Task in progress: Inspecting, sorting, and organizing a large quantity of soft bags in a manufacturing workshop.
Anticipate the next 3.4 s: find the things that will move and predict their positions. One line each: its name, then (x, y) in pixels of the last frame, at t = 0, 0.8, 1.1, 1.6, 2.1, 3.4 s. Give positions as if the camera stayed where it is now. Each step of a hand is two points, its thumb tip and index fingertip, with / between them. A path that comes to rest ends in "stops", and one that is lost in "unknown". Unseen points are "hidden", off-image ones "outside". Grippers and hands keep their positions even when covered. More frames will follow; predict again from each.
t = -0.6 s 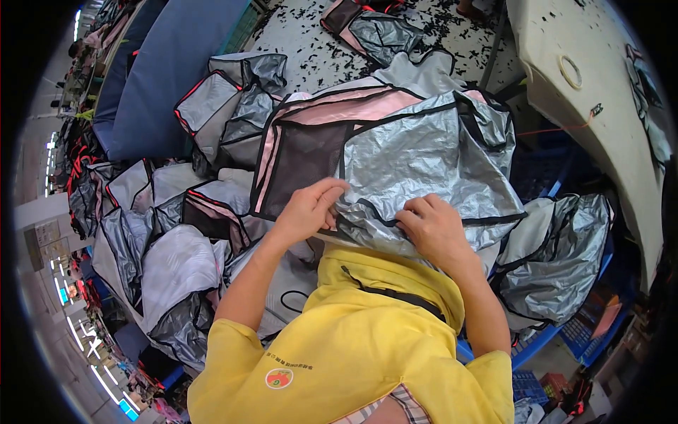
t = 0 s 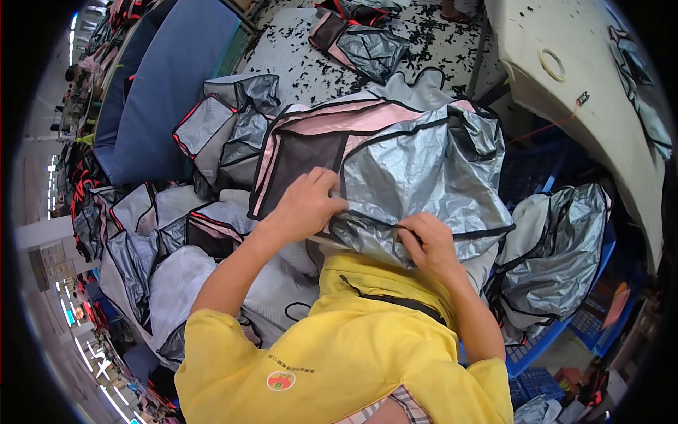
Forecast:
pink and silver soft bag with mesh panel: (381, 175) (384, 175) (380, 176) (382, 170) (394, 167) (378, 168)
roll of beige tape: (552, 65) (552, 65) (552, 65) (552, 65) (552, 65) (410, 216)
left hand: (333, 209)/(344, 204) (353, 206)/(362, 195) (366, 203)/(367, 206) (372, 195)/(371, 211) (369, 197)/(370, 207) (378, 217)/(379, 201)
right hand: (401, 233)/(402, 227) (410, 231)/(407, 239) (411, 229)/(409, 237) (420, 221)/(419, 225) (509, 104)/(505, 105) (406, 247)/(410, 240)

